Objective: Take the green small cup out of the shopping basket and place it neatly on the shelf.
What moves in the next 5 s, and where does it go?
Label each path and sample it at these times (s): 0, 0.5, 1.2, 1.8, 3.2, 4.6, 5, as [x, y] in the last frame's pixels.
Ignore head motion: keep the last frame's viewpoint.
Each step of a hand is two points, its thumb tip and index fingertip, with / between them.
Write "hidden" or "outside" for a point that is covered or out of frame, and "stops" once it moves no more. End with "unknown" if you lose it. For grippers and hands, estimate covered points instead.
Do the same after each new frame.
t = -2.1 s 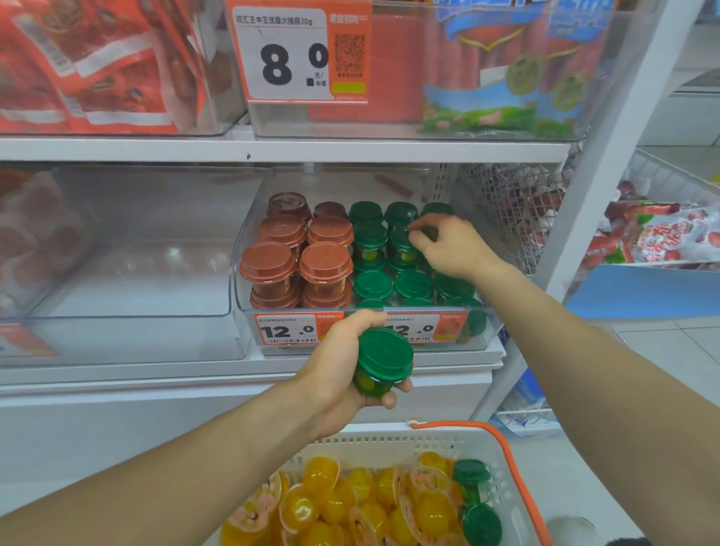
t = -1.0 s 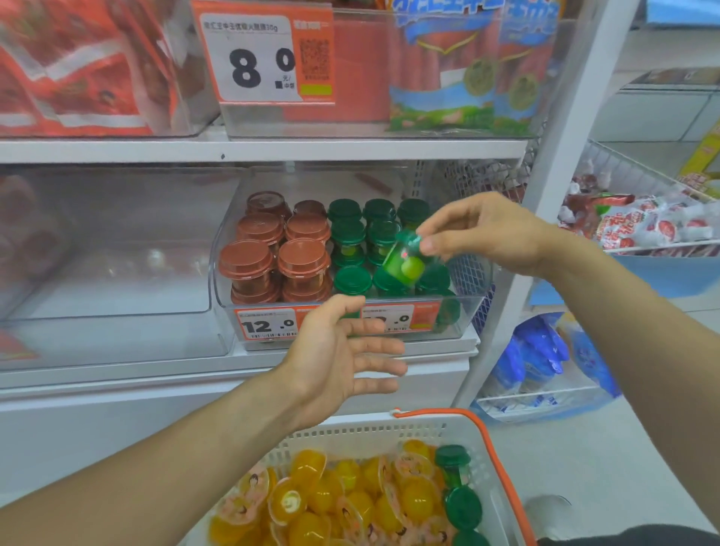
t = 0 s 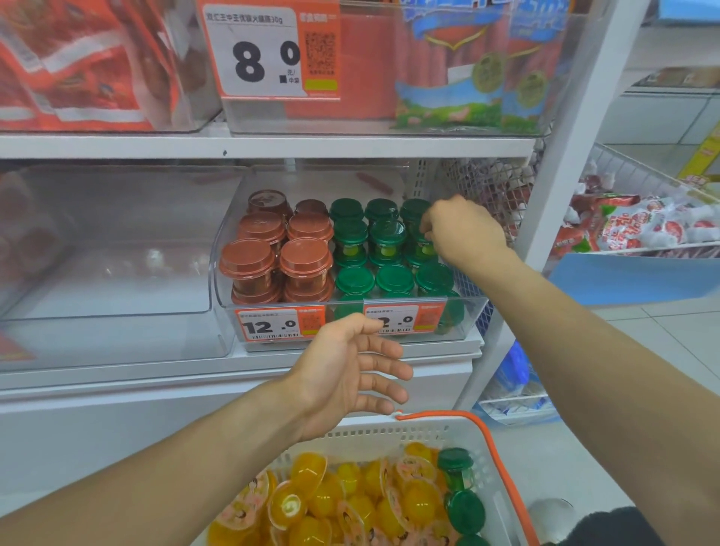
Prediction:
green-lidded jelly cup: hidden hidden outside outside [325, 350] [353, 263] [354, 262]
green-lidded jelly cup: hidden hidden outside outside [299, 412] [329, 360] [330, 359]
left hand: [381, 326]/[402, 358] [384, 353]/[393, 381] [281, 543]/[276, 528] outside [304, 344]/[347, 367] [343, 321]/[355, 340] [344, 321]/[357, 340]
right hand: [445, 230]/[430, 230] [457, 236]/[419, 222] outside outside [344, 297]/[326, 347] [345, 256]/[369, 246] [348, 256]/[368, 236]

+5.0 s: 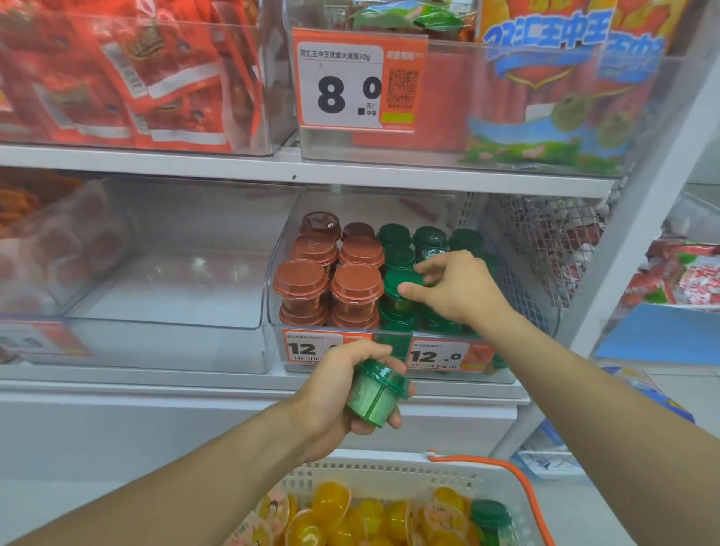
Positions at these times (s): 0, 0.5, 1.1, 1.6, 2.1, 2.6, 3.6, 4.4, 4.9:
green-lidded jelly cup: [376, 392] [413, 394] [444, 303] [445, 296] stops
green-lidded jelly cup: outside outside outside outside outside outside outside [526, 361] [503, 290]
green-lidded jelly cup: outside outside outside outside outside outside outside [478, 418] [432, 392]
left hand: [395, 354]/[404, 374] [444, 378]/[424, 356] [433, 374]/[419, 349] [428, 452]/[408, 442] [416, 461]/[390, 450] outside outside [526, 346]/[522, 375] [452, 349]/[463, 354]
right hand: [397, 283]/[417, 265] [410, 332]/[423, 341] [465, 298]/[444, 276] [450, 305]/[442, 281] [446, 299]/[442, 275] [468, 517]/[463, 505] outside [529, 323]/[499, 346] [499, 275]/[508, 266]

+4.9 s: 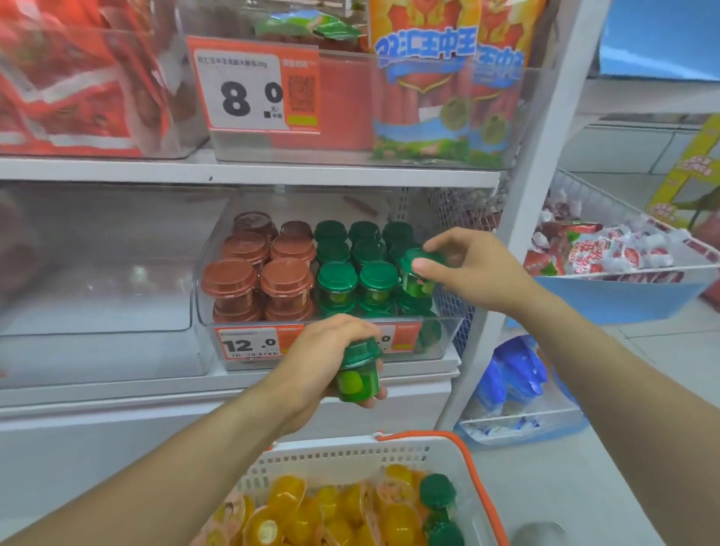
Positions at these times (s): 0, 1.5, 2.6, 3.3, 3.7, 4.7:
green-lidded jelly cup: [358, 370] [364, 344] [341, 302] [335, 309] stops
left hand: [374, 330]/[385, 334] [369, 314]/[380, 318] [330, 353]/[333, 357] [340, 376]/[343, 384] [353, 445]/[348, 453] outside
right hand: [415, 260]/[425, 252] [369, 279]/[367, 293] [331, 287]/[348, 280] [324, 298]/[336, 289] [353, 312]/[362, 325] [446, 526]/[427, 482]

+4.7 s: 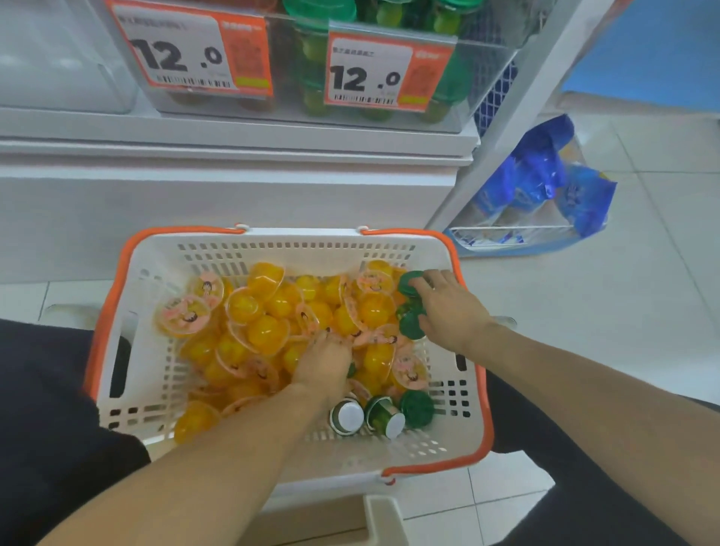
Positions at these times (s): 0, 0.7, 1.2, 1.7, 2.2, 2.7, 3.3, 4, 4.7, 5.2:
green-lidded jelly cup: [412, 286] [349, 232] outside outside outside [393, 3] [395, 11] stops
green-lidded jelly cup: [349, 369] [289, 288] [220, 1] outside [271, 63] [276, 79] [321, 46] outside [466, 26] [466, 24]
left hand: [343, 371]/[344, 340] [318, 248]/[331, 297] outside/[360, 53] outside/[366, 12] [276, 17]/[324, 73] [280, 28]/[324, 78] outside/[368, 52] outside/[385, 91] [353, 56]/[392, 137] [378, 277]/[358, 292]
right hand: [420, 311]/[408, 277] [347, 232]/[336, 209] outside outside outside outside outside outside [451, 12]/[484, 19] [426, 85]/[441, 103]

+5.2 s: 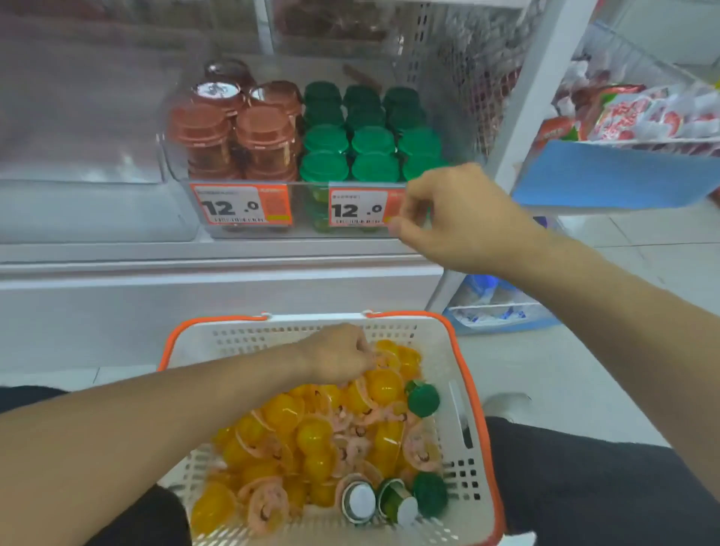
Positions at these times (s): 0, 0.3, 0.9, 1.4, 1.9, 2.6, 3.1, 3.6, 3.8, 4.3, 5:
green-lidded jelly cup: [422, 399] [422, 399] [414, 405] [411, 394] [370, 275] [339, 189] [329, 115] [322, 119] [323, 117] [326, 116] hidden
green-lidded jelly cup: [358, 501] [358, 501] [351, 504] [340, 455] [344, 349] [320, 258] [255, 206] [265, 171] [273, 166] [286, 168] [306, 144]
right hand: [393, 221]/[405, 230] [419, 440]/[444, 438] [419, 425]/[410, 389] [392, 387]/[399, 384] [354, 245]/[355, 265] [352, 164]/[346, 163] [327, 101]/[333, 86] [319, 105]/[323, 91] [319, 107]/[322, 93] [316, 105]/[324, 90] [300, 118]/[288, 92]

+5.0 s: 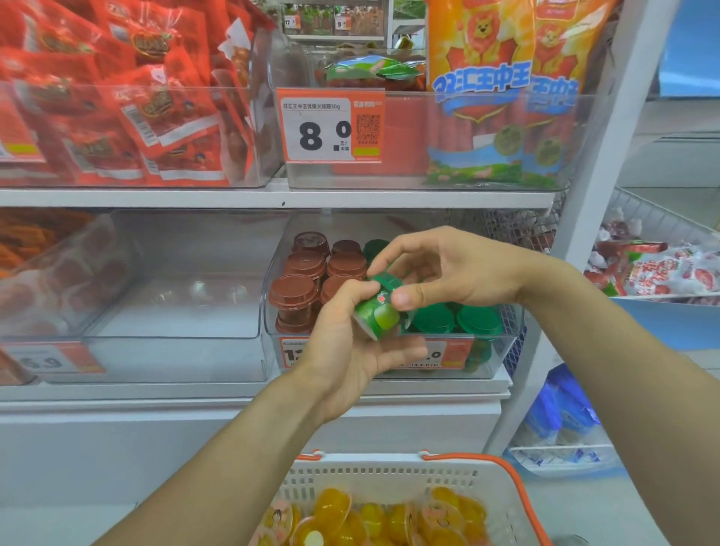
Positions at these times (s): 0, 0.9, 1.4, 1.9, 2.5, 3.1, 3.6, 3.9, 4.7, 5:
green-lidded jelly cup: outside outside outside outside outside [452, 504] [440, 350] [457, 294] [436, 298] [442, 298]
green-lidded jelly cup: outside outside outside outside outside outside [434, 420] [442, 391] [413, 376] [437, 348]
left hand: [383, 286]/[412, 295] [407, 383]/[417, 388] [424, 471]/[425, 488] outside outside [435, 523]/outside [423, 353]/[448, 395] [456, 345]/[468, 377] [412, 340]/[423, 365] [426, 335]/[446, 340]
right hand: [389, 305]/[374, 279] [369, 298]/[384, 283] [420, 327]/[438, 355] outside outside [437, 470]/[440, 484] [428, 308]/[445, 355] [447, 269]/[459, 286] [434, 284]/[436, 276] [440, 264]/[450, 276]

